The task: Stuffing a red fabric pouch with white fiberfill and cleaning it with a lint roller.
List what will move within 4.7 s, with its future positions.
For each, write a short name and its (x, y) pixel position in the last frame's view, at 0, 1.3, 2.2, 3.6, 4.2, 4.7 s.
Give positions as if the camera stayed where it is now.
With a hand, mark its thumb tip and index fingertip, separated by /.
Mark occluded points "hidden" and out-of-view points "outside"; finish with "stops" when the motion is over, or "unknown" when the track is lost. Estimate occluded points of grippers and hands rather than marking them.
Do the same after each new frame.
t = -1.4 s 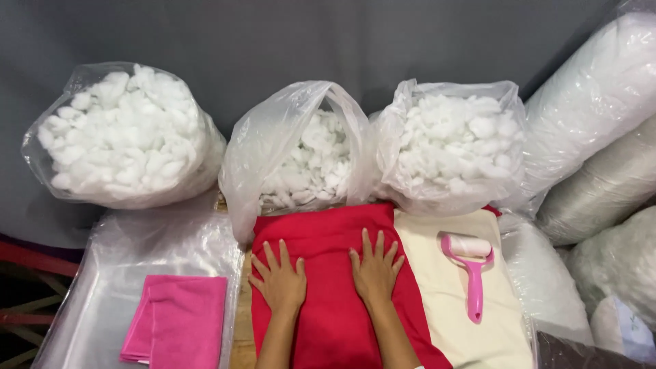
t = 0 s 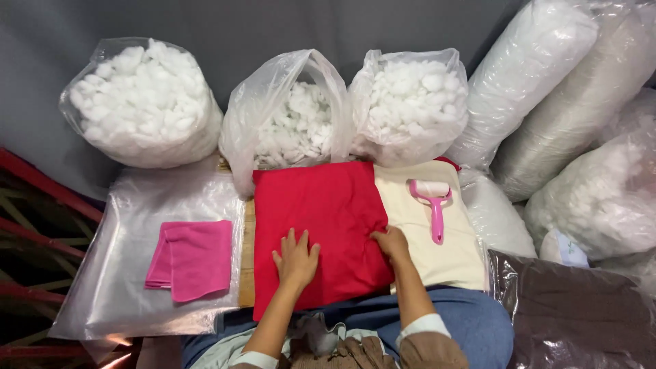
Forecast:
red stuffed fabric pouch: (322, 236) (320, 239) (318, 234) (316, 231) (305, 242) (307, 236)
left hand: (318, 245)/(306, 232) (344, 245)/(340, 245) (305, 204)/(300, 198) (292, 257)/(287, 258) (299, 256)/(292, 251) (307, 258)/(299, 233)
right hand: (366, 235)/(378, 225) (350, 242)/(346, 237) (316, 201)/(314, 198) (370, 254)/(374, 252) (353, 248)/(357, 237) (321, 256)/(320, 231)

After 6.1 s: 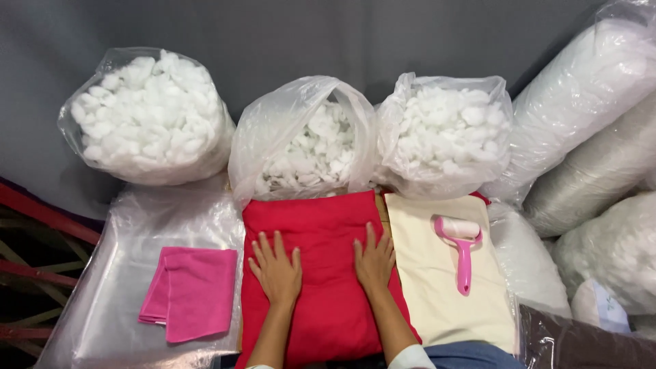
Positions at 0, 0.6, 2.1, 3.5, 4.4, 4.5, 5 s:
red stuffed fabric pouch: (323, 277) (362, 245) (329, 290) (330, 292) (329, 297) (327, 304) (385, 295)
left hand: (296, 251)/(276, 233) (307, 239)/(297, 218) (304, 259)/(287, 243) (334, 311)/(322, 279) (288, 328)/(247, 299) (292, 340)/(255, 299) (300, 262)/(298, 235)
right hand: (357, 241)/(369, 224) (417, 257)/(435, 220) (351, 260)/(357, 240) (345, 302)/(355, 271) (370, 335)/(407, 300) (370, 347)/(396, 294) (466, 265)/(507, 200)

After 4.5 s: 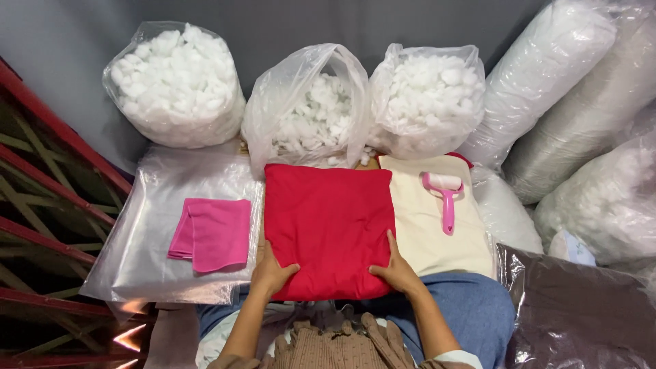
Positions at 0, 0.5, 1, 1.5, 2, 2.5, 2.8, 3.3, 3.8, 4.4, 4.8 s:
red stuffed fabric pouch: (330, 232) (376, 181) (326, 216) (323, 231) (320, 225) (329, 220) (329, 211) stops
pink lint roller: (446, 194) (446, 194) (446, 194) (446, 194) (446, 194) (446, 194) (446, 194) (446, 194) (445, 189) (447, 181) (342, 215)
left hand: (300, 266)/(267, 237) (308, 179)/(306, 160) (258, 210)/(265, 202) (306, 227)/(294, 207) (317, 208)/(303, 190) (277, 194)/(273, 195) (326, 211)/(309, 192) (322, 227)/(306, 206) (415, 214)/(412, 191) (392, 208)/(385, 186) (308, 228)/(299, 209)
right hand: (367, 268)/(388, 229) (435, 156)/(463, 103) (281, 220)/(274, 191) (345, 224)/(354, 205) (338, 203)/(348, 185) (372, 194)/(368, 176) (342, 207)/(347, 187) (380, 215)/(378, 197) (431, 207)/(436, 195) (458, 195)/(462, 193) (358, 219)/(356, 210)

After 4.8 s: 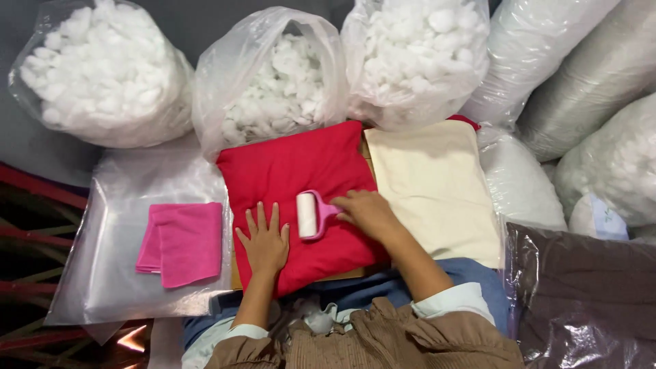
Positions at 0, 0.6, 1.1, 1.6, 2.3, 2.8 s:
pink lint roller: (320, 212) (391, 230) (401, 236) (385, 241) (374, 252) (383, 231)
left hand: (287, 227)/(276, 206) (287, 229)/(274, 211) (293, 241)/(283, 223) (288, 245)/(272, 225) (296, 249)/(285, 228) (283, 244)/(273, 225)
right hand: (337, 216)/(336, 205) (406, 231)/(406, 223) (421, 240)/(416, 228) (406, 247)/(401, 231) (397, 257)/(390, 245) (403, 231)/(400, 219)

